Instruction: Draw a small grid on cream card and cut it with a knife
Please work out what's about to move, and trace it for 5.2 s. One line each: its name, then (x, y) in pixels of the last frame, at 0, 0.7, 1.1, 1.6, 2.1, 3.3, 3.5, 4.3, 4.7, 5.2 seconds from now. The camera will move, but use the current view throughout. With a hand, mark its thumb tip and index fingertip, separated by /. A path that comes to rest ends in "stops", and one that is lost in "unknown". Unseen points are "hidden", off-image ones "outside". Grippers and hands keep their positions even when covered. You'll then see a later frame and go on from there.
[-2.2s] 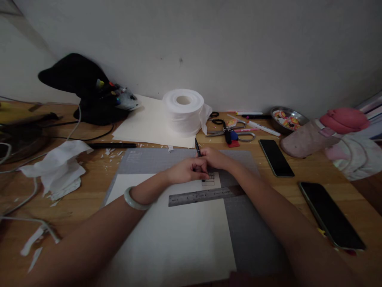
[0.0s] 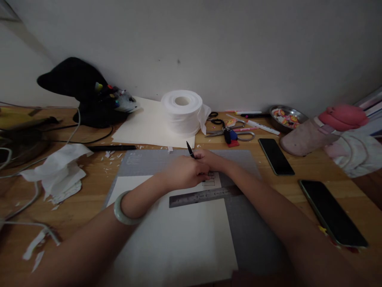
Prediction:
black pen: (192, 154) (201, 146) (223, 152) (229, 160) stops
small black pen cap: hidden hidden (199, 173) (200, 177) (209, 176) (207, 178) (207, 178) (207, 178) (207, 178) (204, 175)
left hand: (206, 178)/(203, 179) (206, 178)/(200, 180) (208, 178)/(203, 180) (212, 182)/(203, 183) (212, 171)/(207, 173) (209, 175)/(204, 177) (209, 175)/(204, 178) (209, 176)/(203, 178) (210, 176)/(204, 179) (212, 178)/(207, 180)
right hand: (193, 165)/(195, 167) (194, 147)/(199, 152) (220, 144)/(222, 152) (224, 155)/(225, 161) (226, 154)/(226, 161) (225, 155)/(226, 160) (225, 155)/(225, 160) stops

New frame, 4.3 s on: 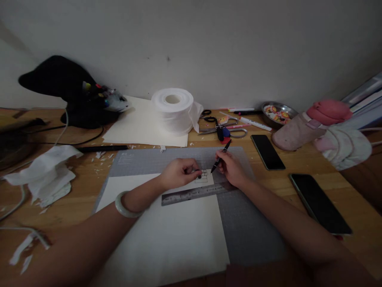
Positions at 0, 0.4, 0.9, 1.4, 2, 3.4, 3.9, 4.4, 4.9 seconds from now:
black pen: (221, 156) (221, 156) (220, 157) (218, 188) (210, 193) (218, 169) stops
right hand: (216, 152)/(217, 157) (216, 152)/(217, 158) (214, 153)/(215, 159) (209, 186)/(210, 190) (202, 192)/(201, 191) (207, 170)/(207, 177) stops

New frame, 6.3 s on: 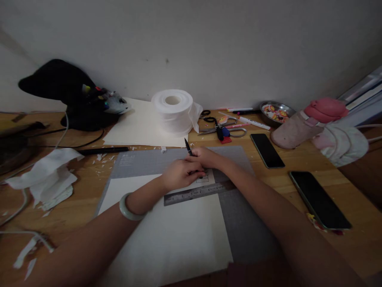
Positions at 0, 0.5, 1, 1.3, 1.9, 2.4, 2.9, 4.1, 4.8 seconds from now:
black pen: (190, 151) (190, 152) (190, 152) (191, 151) (190, 152) (201, 143) stops
right hand: (183, 160)/(194, 162) (183, 160)/(193, 163) (185, 159)/(195, 161) (186, 158)/(196, 160) (186, 159)/(196, 161) (195, 140)/(198, 145) stops

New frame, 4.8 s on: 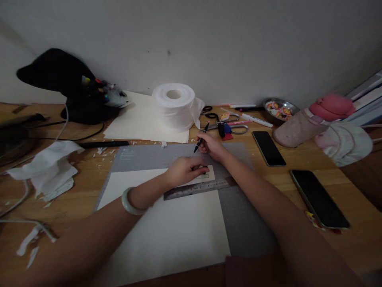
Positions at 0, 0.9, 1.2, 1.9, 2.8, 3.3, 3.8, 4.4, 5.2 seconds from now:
black pen: (201, 139) (202, 138) (202, 137) (202, 137) (228, 193) (217, 190) (215, 189) (217, 188) (227, 163)
right hand: (196, 134)/(198, 140) (198, 133)/(199, 139) (198, 133)/(199, 138) (197, 134)/(199, 139) (214, 190)/(210, 190) (209, 187)/(207, 186) (209, 186)/(204, 186) (209, 184)/(206, 185) (217, 161)/(216, 172)

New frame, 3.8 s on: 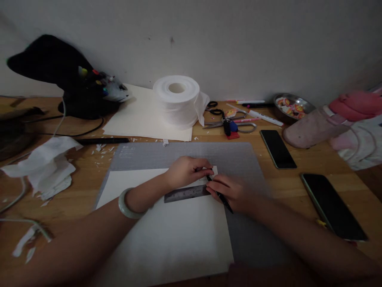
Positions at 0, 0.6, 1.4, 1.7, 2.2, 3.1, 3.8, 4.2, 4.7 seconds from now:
black pen: (219, 194) (222, 193) (233, 166) (233, 169) (233, 170) (234, 151) (198, 144) stops
right hand: (213, 190)/(208, 189) (213, 189)/(210, 189) (222, 163)/(221, 174) (221, 167)/(219, 178) (221, 169)/(219, 179) (224, 150)/(222, 156) (192, 152)/(202, 155) (192, 153)/(203, 156) (191, 154)/(201, 159)

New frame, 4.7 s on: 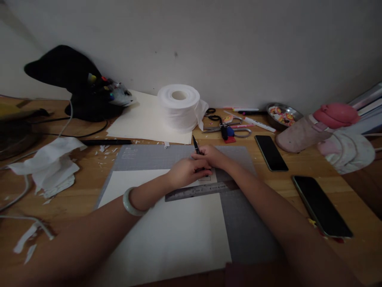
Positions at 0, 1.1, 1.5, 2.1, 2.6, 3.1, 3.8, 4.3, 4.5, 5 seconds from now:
black pen: (198, 149) (199, 150) (203, 146) stops
right hand: (191, 156)/(200, 161) (194, 154)/(202, 158) (196, 147)/(201, 153) (196, 142)/(200, 150) stops

